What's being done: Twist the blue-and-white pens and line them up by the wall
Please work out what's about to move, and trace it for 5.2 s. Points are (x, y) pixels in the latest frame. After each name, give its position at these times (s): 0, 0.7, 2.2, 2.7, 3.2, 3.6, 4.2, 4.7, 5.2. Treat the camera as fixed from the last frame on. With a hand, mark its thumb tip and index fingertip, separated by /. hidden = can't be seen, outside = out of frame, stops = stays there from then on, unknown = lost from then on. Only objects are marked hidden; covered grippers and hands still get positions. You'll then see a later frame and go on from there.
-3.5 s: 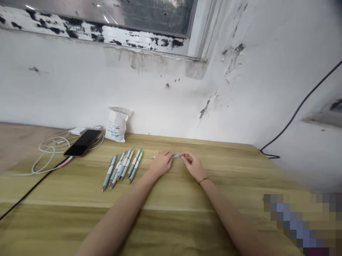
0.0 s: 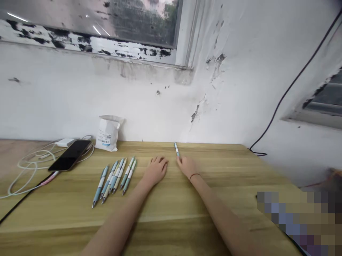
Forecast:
pale teal-and-white pen: (130, 175) (130, 175) (130, 175) (130, 175) (130, 175) (132, 172) (162, 170) (159, 174) (160, 176)
right hand: (178, 157)/(181, 163) (179, 157)/(180, 161) (178, 161)/(177, 161) (207, 169)/(200, 178) (124, 194)/(128, 185) (131, 193)/(132, 190) (175, 174)/(171, 171) (176, 176)/(171, 173) (174, 177)/(173, 177)

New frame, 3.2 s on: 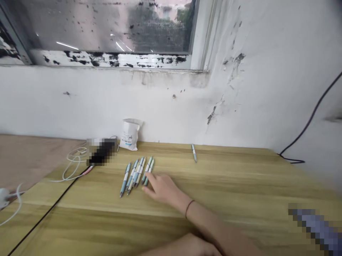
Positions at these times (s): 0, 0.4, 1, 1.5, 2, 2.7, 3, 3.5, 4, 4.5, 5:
pale teal-and-white pen: (150, 170) (151, 169) (179, 170) (176, 172) (177, 175) (177, 175) (177, 174) (177, 178) (176, 177) (173, 177) (171, 178)
left hand: outside outside (180, 174)/(185, 170) (180, 176)/(183, 172) (180, 178)/(182, 176) (181, 176)/(185, 172) (179, 176)/(187, 171) (185, 180)/(186, 174) (183, 177)/(186, 172) stops
right hand: (146, 187)/(149, 180) (151, 187)/(152, 185) (191, 174)/(187, 171) (193, 176)/(188, 173) (191, 177)/(190, 177) (192, 176)/(191, 178) (191, 175)/(189, 173) (192, 174)/(191, 179) (192, 173)/(190, 172) stops

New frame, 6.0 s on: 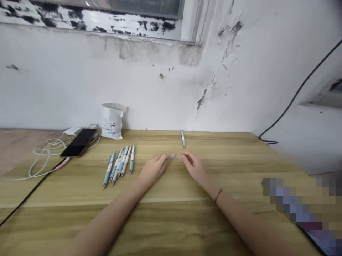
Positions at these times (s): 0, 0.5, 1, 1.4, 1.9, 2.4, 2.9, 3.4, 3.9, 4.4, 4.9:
pale teal-and-white pen: (161, 162) (159, 161) (162, 160) (164, 159) (163, 159) (164, 159) (163, 159) (164, 159) (166, 160) (171, 153) (200, 140)
left hand: (167, 161)/(171, 157) (164, 160)/(170, 154) (165, 161)/(173, 155) (166, 162)/(173, 156) (166, 162)/(173, 157) (165, 162)/(173, 158) (166, 162)/(173, 157) (166, 162)/(174, 157) (169, 161)/(172, 156) (159, 153)/(162, 150) (177, 157)/(179, 150)
right hand: (182, 157)/(180, 156) (184, 156)/(183, 155) (181, 158)/(181, 157) (180, 159)/(179, 157) (179, 161)/(177, 158) (178, 162)/(178, 162) (179, 160)/(179, 160) (181, 160)/(179, 163) (184, 160)/(180, 161) (188, 156)/(184, 156) (208, 147)/(206, 151)

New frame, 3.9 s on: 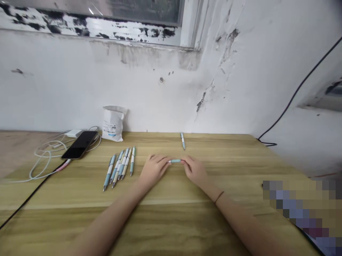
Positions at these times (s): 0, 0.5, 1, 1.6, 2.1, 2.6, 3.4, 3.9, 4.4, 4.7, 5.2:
pale teal-and-white pen: (167, 161) (172, 154) (200, 142) (188, 140) stops
pale teal-and-white pen: (133, 160) (133, 160) (133, 160) (133, 160) (133, 160) (133, 160) (133, 160) (133, 160) (133, 159) (135, 162) (163, 155)
left hand: (169, 163)/(173, 158) (159, 155)/(162, 152) (177, 159)/(179, 152) (189, 150)/(188, 143) (188, 150)/(188, 143) (188, 150)/(187, 143) (176, 169)/(182, 157) (135, 170)/(138, 163) (136, 170)/(136, 167) (134, 170)/(137, 168) (166, 170)/(169, 169)
right hand: (184, 162)/(180, 163) (188, 158)/(184, 158) (208, 149)/(206, 154) (193, 149)/(194, 151) (189, 148)/(189, 150) (188, 146)/(186, 147) (188, 147)/(188, 145) unknown

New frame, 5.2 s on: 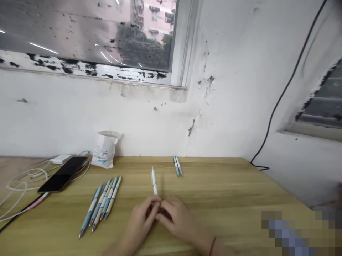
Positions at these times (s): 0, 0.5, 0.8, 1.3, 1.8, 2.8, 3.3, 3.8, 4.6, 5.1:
pale teal-and-white pen: (155, 186) (155, 193) (156, 195) (156, 197) (157, 199) (149, 208) (147, 209) (146, 208) (144, 209) (143, 209)
left hand: (158, 205)/(161, 204) (144, 196)/(149, 188) (145, 197)/(151, 194) (146, 199)/(150, 198) (147, 201)/(150, 201) (156, 209)/(158, 203) (155, 208)/(158, 204) (156, 208)/(160, 202) (150, 214)/(162, 202) (154, 213)/(164, 204)
right hand: (157, 218)/(159, 214) (170, 199)/(169, 199) (173, 196)/(170, 198) (177, 195)/(170, 197) (174, 196)/(171, 195) (166, 204)/(164, 198) (167, 202)/(164, 204) (166, 203)/(163, 201) (166, 203)/(164, 202) (166, 205)/(164, 204)

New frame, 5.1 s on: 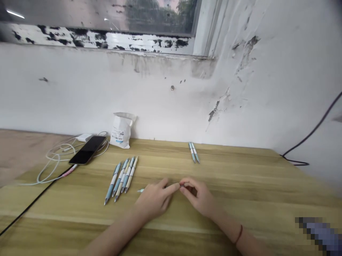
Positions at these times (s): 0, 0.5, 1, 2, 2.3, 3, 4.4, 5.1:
pale teal-and-white pen: (159, 188) (158, 189) (159, 186) (160, 182) (162, 182) (161, 182) (166, 186) (165, 183)
left hand: (170, 194)/(179, 186) (170, 192)/(178, 185) (168, 187)/(174, 183) (165, 183)/(171, 176) (166, 183)/(171, 178) (166, 183)/(170, 180) (170, 187)/(175, 183) (168, 186)/(173, 181)
right hand: (182, 188)/(179, 187) (182, 186)/(180, 187) (182, 186)/(179, 184) (184, 182)/(184, 181) (185, 182)/(184, 181) (186, 180)/(185, 179) (185, 183)/(184, 190) (185, 185)/(182, 181)

